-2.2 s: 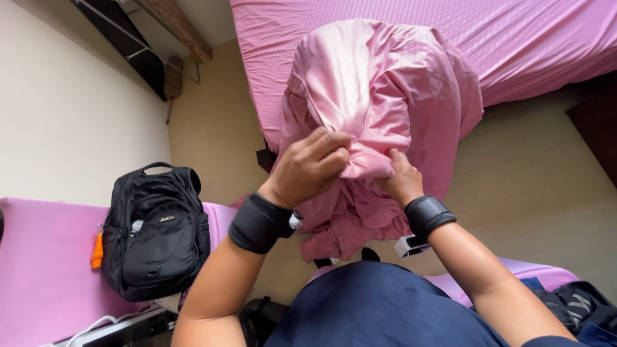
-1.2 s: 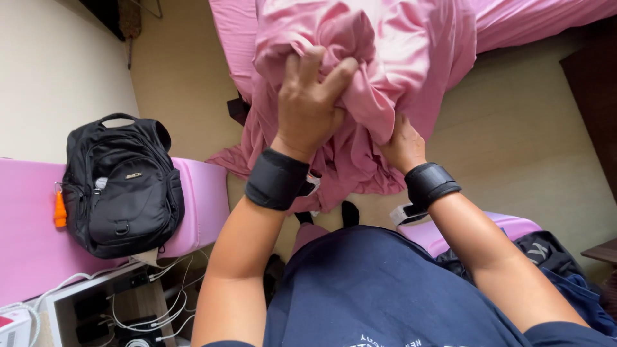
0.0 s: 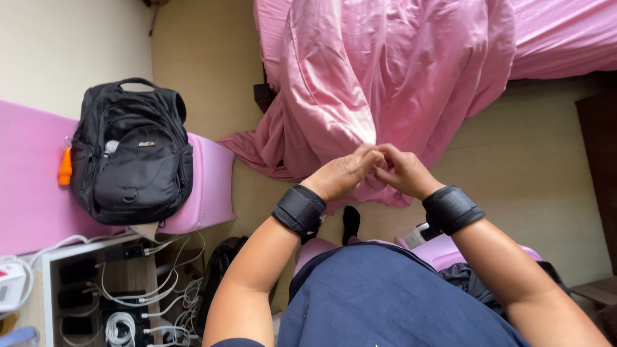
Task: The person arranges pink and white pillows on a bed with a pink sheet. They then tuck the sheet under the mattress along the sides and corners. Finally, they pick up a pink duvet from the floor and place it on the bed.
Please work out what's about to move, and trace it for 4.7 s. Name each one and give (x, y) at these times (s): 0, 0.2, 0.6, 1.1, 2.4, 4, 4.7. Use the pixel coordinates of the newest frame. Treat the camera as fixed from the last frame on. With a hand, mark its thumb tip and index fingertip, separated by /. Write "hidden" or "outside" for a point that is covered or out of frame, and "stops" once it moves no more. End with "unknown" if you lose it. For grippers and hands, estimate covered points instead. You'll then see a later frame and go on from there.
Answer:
pink duvet: (381, 92) (374, 92) (385, 104) (375, 121) (390, 171) (433, 181) (451, 183)
left hand: (366, 168)/(384, 156) (359, 162)/(371, 157) (368, 129)/(395, 112) (331, 189)/(333, 184) (336, 172)/(346, 162) (352, 208)/(355, 208) (395, 220)/(398, 208)
right hand: (372, 172)/(375, 149) (392, 197)/(387, 185) (472, 287)/(460, 263) (500, 267)/(495, 250) (497, 240)/(504, 244) outside outside

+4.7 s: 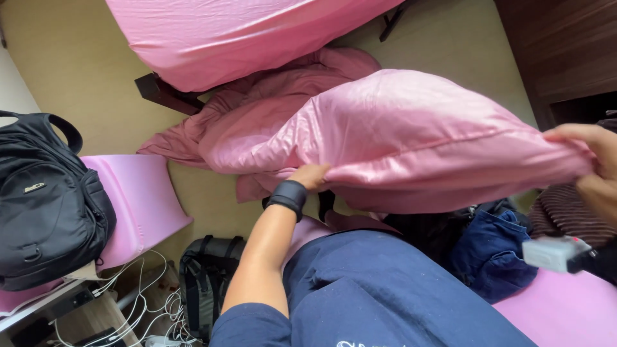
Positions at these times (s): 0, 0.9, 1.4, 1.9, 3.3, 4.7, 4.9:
pink duvet: (362, 135) (309, 133) (364, 118) (383, 110) (396, 111) (348, 106) (349, 103)
left hand: (327, 184)/(328, 170) (299, 188)/(269, 168) (238, 156)/(221, 157) (310, 99)/(308, 94) (312, 90)/(322, 80) (361, 65)/(365, 42) (342, 85)/(343, 61)
right hand: (572, 175)/(545, 139) (426, 121)/(413, 105) unknown

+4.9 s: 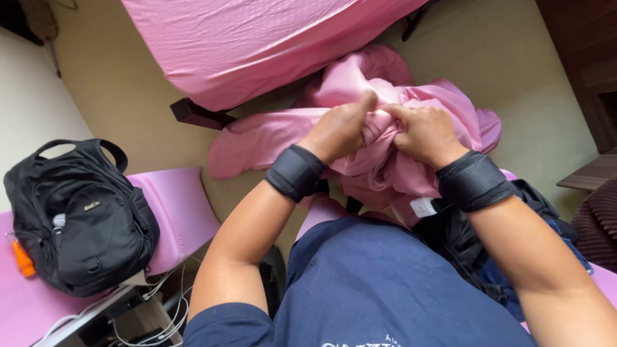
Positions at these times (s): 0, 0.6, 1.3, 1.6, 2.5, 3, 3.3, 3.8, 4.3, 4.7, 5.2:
pink duvet: (376, 130) (402, 127) (377, 131) (375, 132) (377, 123) outside outside outside stops
left hand: (369, 120)/(370, 97) (336, 144)/(336, 133) (339, 118)/(344, 104) (361, 156)/(366, 146) (301, 147)/(268, 129) outside outside (157, 17)/outside (104, 113)/(99, 100) (48, 159)/(48, 151) (4, 51)/(12, 45)
right hand: (401, 128)/(385, 106) (513, 140)/(504, 112) (425, 162)/(410, 141) (384, 163)/(377, 135) (317, 128)/(310, 97) unknown

